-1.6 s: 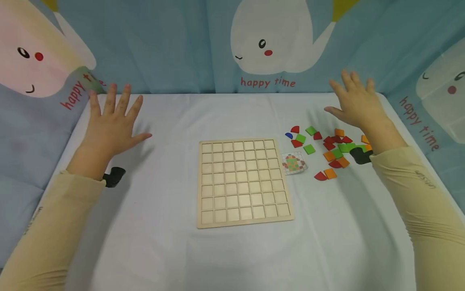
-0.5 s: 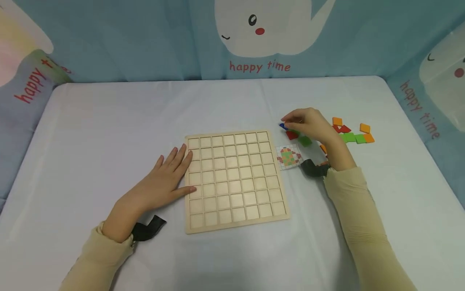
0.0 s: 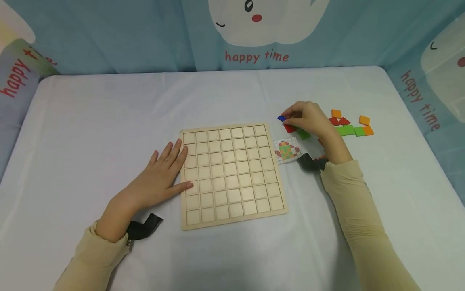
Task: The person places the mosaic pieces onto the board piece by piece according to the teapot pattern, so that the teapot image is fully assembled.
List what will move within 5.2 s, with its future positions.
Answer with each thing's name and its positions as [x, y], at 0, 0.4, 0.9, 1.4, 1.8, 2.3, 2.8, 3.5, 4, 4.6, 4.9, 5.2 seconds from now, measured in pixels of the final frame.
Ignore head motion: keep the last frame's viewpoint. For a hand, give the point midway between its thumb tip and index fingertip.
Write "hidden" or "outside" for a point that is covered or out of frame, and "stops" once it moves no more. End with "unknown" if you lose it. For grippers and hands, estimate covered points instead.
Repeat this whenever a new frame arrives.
blue semicircle tile: [281, 118] [282, 118] [282, 120] [284, 115] [283, 113] [262, 116] [229, 131] [222, 135] [222, 136] [224, 133] stops
right hand: [280, 119] [280, 118] [280, 119] [282, 114] [281, 111] [261, 115] [229, 130] [221, 133] [221, 136] [226, 131] [252, 121] [269, 118]

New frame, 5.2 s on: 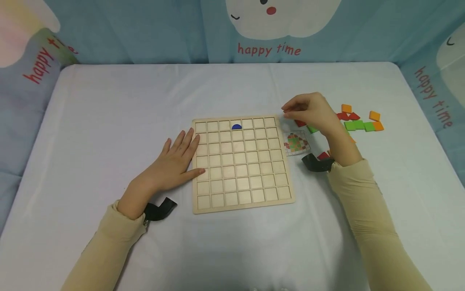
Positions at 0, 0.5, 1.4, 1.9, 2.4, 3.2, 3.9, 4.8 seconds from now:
red quarter-circle tile: [300, 123] [300, 123] [299, 121] [299, 122] [300, 120] [302, 120] [303, 115] [274, 110]
right hand: [280, 111] [303, 110] [300, 118] [297, 121] [299, 121] [300, 120] [302, 114] [273, 109]

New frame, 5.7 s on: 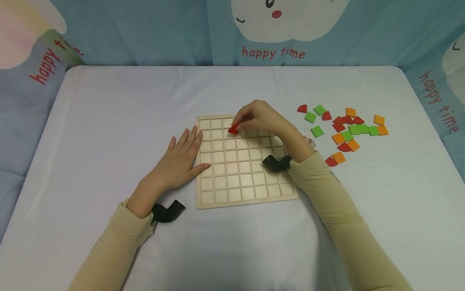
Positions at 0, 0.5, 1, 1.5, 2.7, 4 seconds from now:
right hand: [231, 127] [225, 131] [225, 130] [234, 120] [291, 108] [328, 119]

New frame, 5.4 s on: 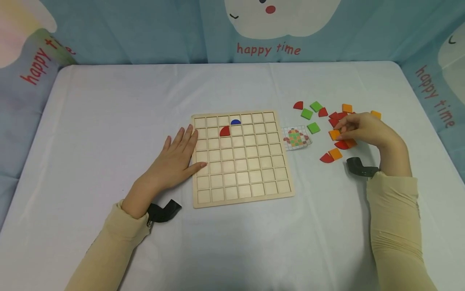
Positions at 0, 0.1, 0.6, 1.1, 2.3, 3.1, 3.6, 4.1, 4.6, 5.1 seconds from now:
orange square tile: [335, 135] [335, 135] [335, 135] [333, 135] [333, 125] [323, 118] [307, 117] [272, 114] [245, 120] [240, 125]
right hand: [335, 133] [335, 133] [335, 134] [333, 135] [330, 127] [320, 118] [302, 117] [269, 113] [242, 120] [236, 123]

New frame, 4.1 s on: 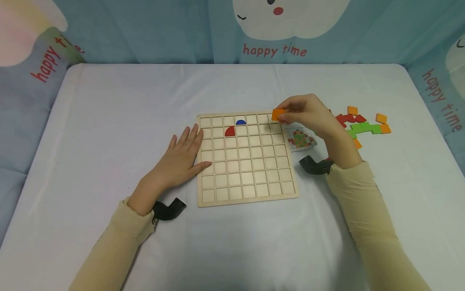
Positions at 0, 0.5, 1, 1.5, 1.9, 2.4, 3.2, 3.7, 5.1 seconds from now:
orange square tile: [278, 115] [251, 121] [246, 125] [243, 130] stops
right hand: [274, 114] [248, 120] [242, 123] [240, 125] [240, 126] [240, 126] [250, 122] [291, 116] [339, 115]

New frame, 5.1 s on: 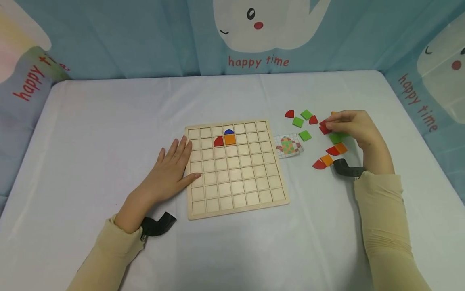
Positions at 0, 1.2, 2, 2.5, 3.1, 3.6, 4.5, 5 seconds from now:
red quarter-circle tile: [325, 129] [324, 130] [325, 131] [324, 127] [319, 116] [309, 118] [254, 120] [247, 128]
right hand: [322, 120] [322, 128] [322, 129] [319, 126] [317, 113] [308, 115] [252, 116] [245, 126]

